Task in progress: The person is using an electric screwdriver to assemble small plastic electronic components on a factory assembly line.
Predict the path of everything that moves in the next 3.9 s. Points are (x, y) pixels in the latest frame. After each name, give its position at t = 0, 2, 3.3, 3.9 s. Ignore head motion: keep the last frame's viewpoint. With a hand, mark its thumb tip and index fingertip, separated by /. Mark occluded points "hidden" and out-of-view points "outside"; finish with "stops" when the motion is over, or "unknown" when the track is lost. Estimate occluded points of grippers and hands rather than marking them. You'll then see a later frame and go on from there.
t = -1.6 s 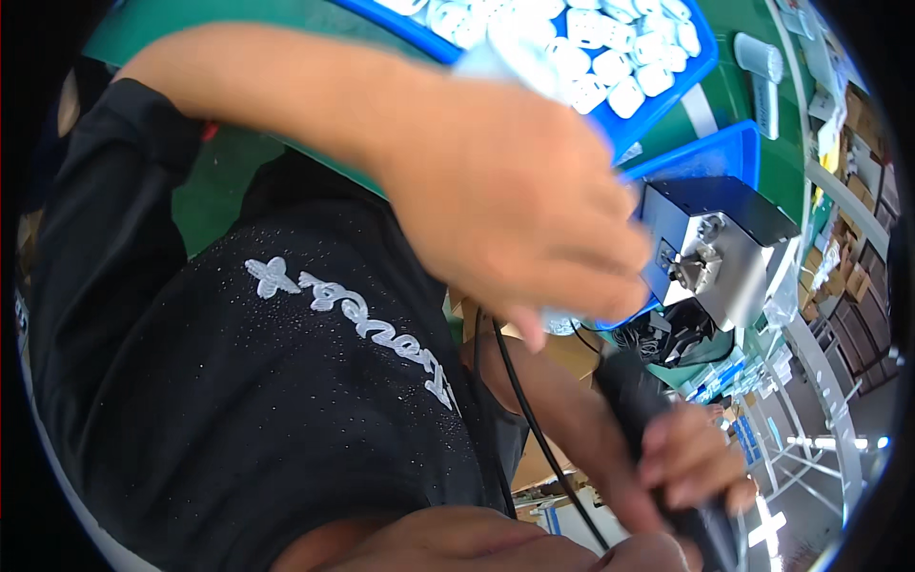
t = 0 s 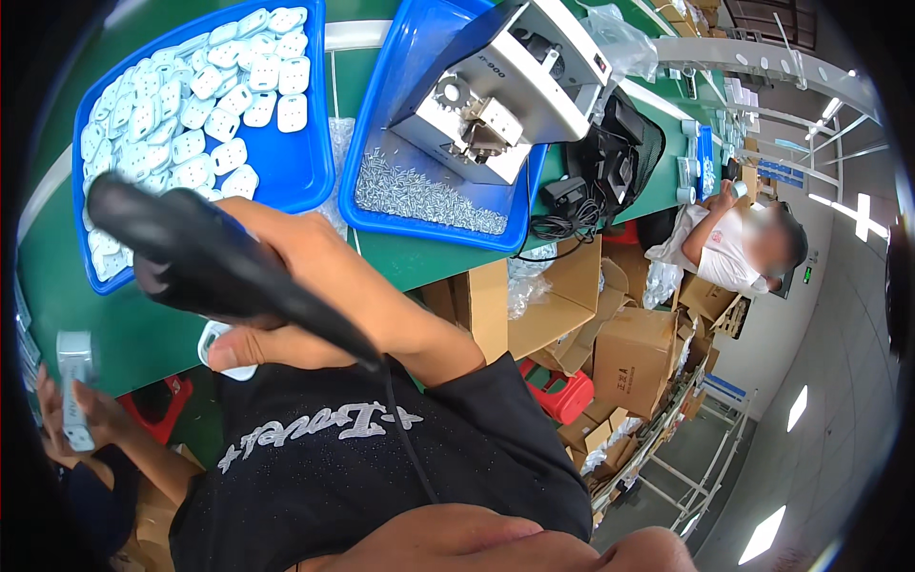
black electric screwdriver: (200, 257) (332, 301) (630, 217) (553, 347)
pale blue handheld fan: hidden hidden (310, 285) (330, 288)
small white plastic end cap: (226, 350) hidden (343, 274) (355, 273)
right hand: (217, 383)/(194, 228) (341, 309)/(338, 286) (729, 335)/(664, 131) (791, 424)/(698, 447)

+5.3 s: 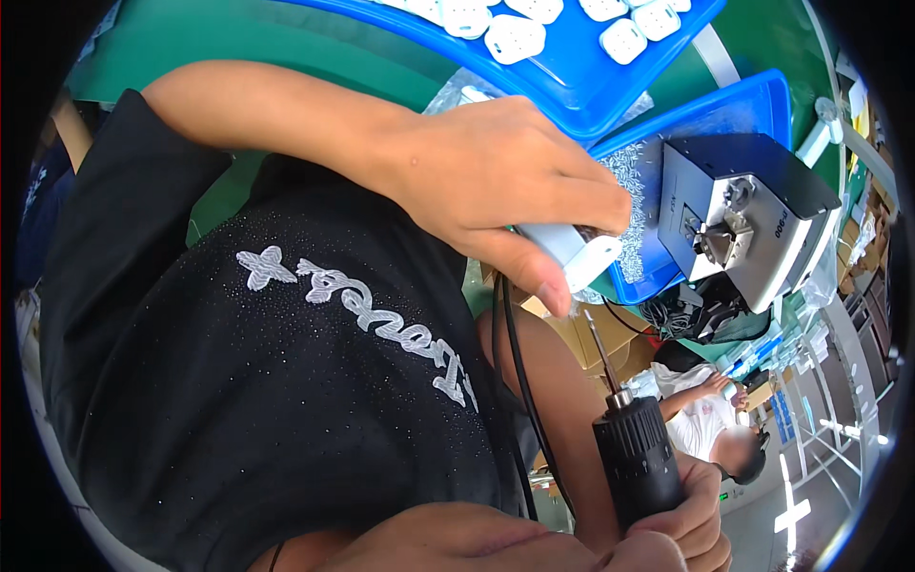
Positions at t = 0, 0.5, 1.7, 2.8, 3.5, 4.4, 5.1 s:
black electric screwdriver: (643, 472) (641, 446) (526, 63) (673, 315) (768, 360) (664, 433) (657, 465)
pale blue handheld fan: (555, 243) (566, 247) hidden (797, 52) stops
pale blue handheld fan: hidden hidden hidden (537, 223) (562, 250) (568, 260) (567, 264)
small white plastic end cap: hidden hidden hidden (569, 273) (591, 257) (599, 271) (600, 277)
right hand: outside/(681, 568) outside (551, 97)/(549, 36) (576, 300)/(658, 209) (779, 480)/(812, 362) (709, 571)/(732, 558) outside/(734, 529)

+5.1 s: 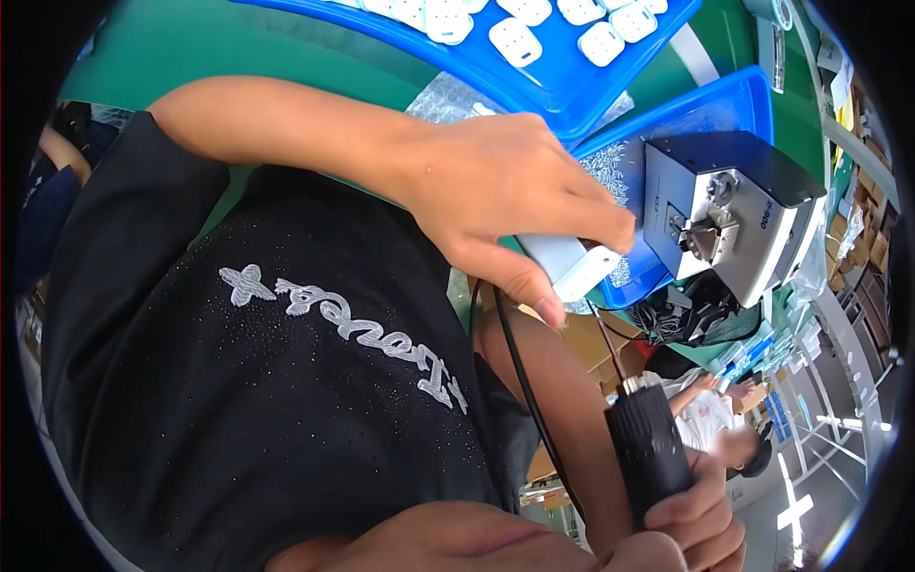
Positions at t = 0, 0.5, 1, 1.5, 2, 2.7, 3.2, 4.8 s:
black electric screwdriver: (655, 465) (652, 436) (746, 182) (521, 20) outside (695, 275) (770, 384) (701, 419)
pale blue handheld fan: (553, 257) (563, 262) outside (785, 27) stops
pale blue handheld fan: hidden hidden hidden hidden hidden (537, 224) (537, 249) (558, 274)
small white plastic end cap: hidden hidden hidden hidden hidden (570, 233) (559, 257) (584, 282)
left hand: (536, 321)/(602, 245) (545, 326)/(607, 254) (700, 19)/(755, 6) unknown
right hand: outside/(739, 524) (715, 555)/(728, 553) (649, 136)/(718, 155) (509, 57)/(559, 37) (513, 32)/outside (611, 239)/(703, 161) (771, 497)/(812, 368) (738, 529)/(785, 439)

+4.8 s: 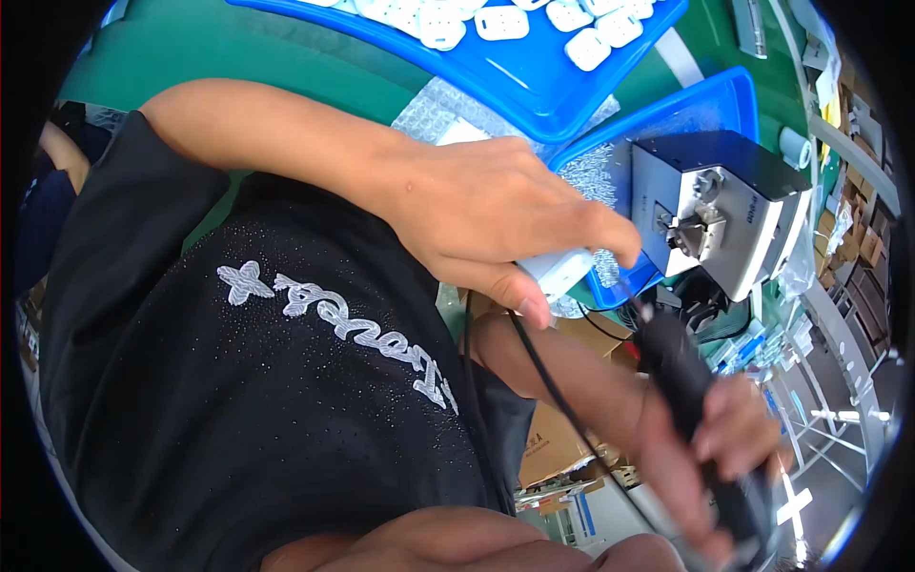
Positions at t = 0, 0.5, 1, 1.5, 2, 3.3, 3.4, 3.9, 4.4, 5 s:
black electric screwdriver: (698, 415) (688, 402) (700, 432) (597, 11) (686, 95) (699, 403) (748, 397) (658, 475) (677, 449) (695, 420)
pale blue handheld fan: (540, 267) (555, 276) (466, 70) hidden (791, 115) stops
pale blue handheld fan: hidden hidden hidden hidden hidden (525, 243) (526, 246) (540, 262) (549, 271) (548, 272)
small white plastic end cap: hidden hidden hidden hidden (600, 49) (562, 264) (563, 266) (575, 274) stops
left hand: (524, 327)/(619, 246) (522, 330)/(616, 252) (519, 306)/(658, 255) unknown
right hand: (742, 527)/(787, 430) (735, 542)/(783, 508) (759, 536)/(778, 485) (567, 41)/(618, 61) (590, 38)/(660, 29) (697, 511)/(749, 362) (739, 523)/(800, 392) outside unknown

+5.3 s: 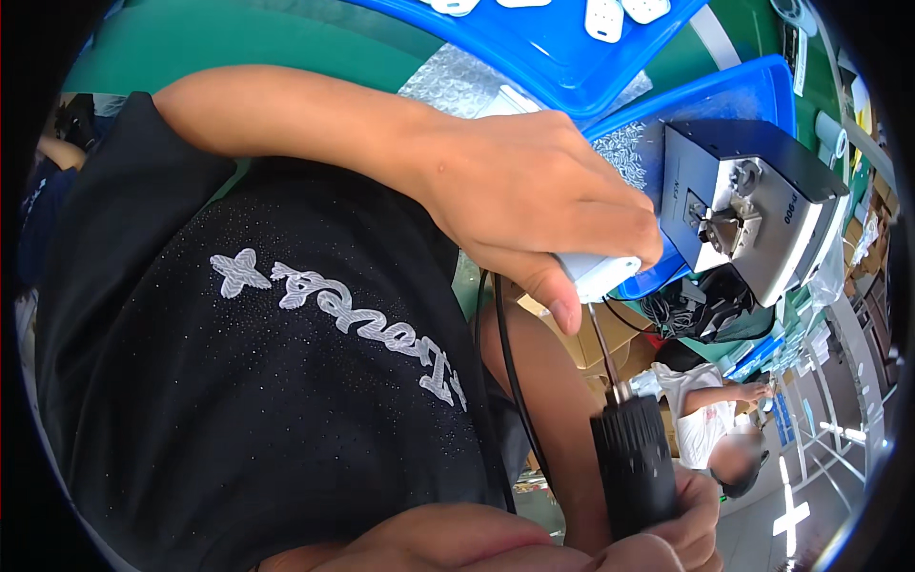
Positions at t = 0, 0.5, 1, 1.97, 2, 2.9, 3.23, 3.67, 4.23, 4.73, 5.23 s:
black electric screwdriver: (640, 479) (649, 461) (772, 209) outside outside (658, 339) (716, 435) (698, 470) (687, 447) (789, 366) (700, 479)
pale blue handheld fan: (576, 266) (600, 264) outside (837, 144) stops
pale blue handheld fan: hidden hidden hidden hidden hidden (539, 190) (527, 197) (557, 227) (578, 255) (568, 241) (578, 243)
small white plastic end cap: hidden hidden hidden hidden hidden (592, 233) (583, 239) (600, 260) (611, 266) (605, 271) (607, 262)
right hand: outside outside (738, 116)/(758, 125) outside unknown

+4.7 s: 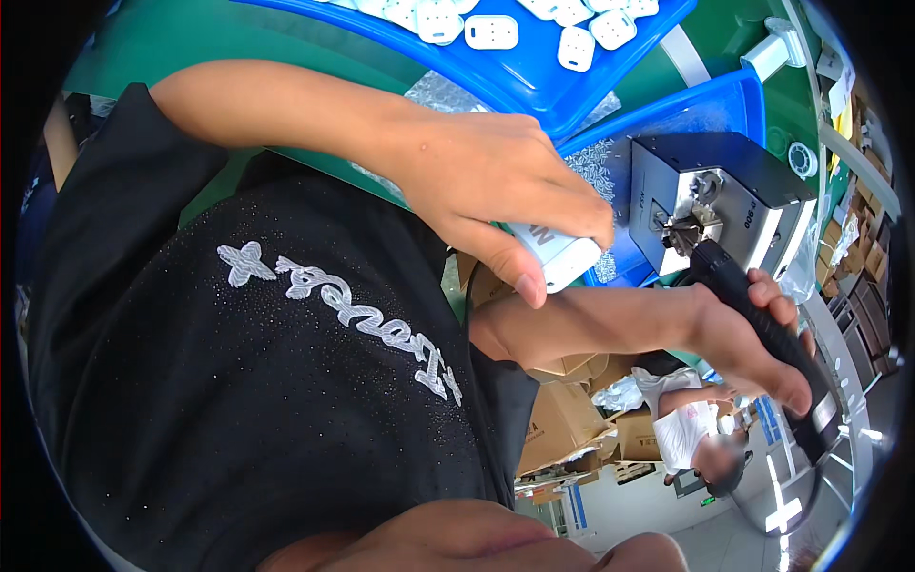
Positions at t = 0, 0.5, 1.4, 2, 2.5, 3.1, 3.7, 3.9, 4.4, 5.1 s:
black electric screwdriver: (762, 340) (679, 450) (739, 387) outside hidden (694, 229) (737, 368) (660, 443) (633, 431) (722, 405)
pale blue handheld fan: (540, 240) (550, 242) (669, 0) hidden hidden hidden hidden hidden hidden hidden
pale blue handheld fan: hidden hidden hidden hidden hidden (534, 189) (524, 243) (528, 250) (533, 264) (522, 247)
small white plastic end cap: hidden hidden hidden hidden outside (581, 198) (549, 257) (554, 259) stops
left hand: (513, 313)/(590, 242) (514, 307)/(588, 233) (661, 72)/(719, 20) unknown
right hand: (795, 457)/(817, 342) outside (792, 472)/(847, 366) outside unknown

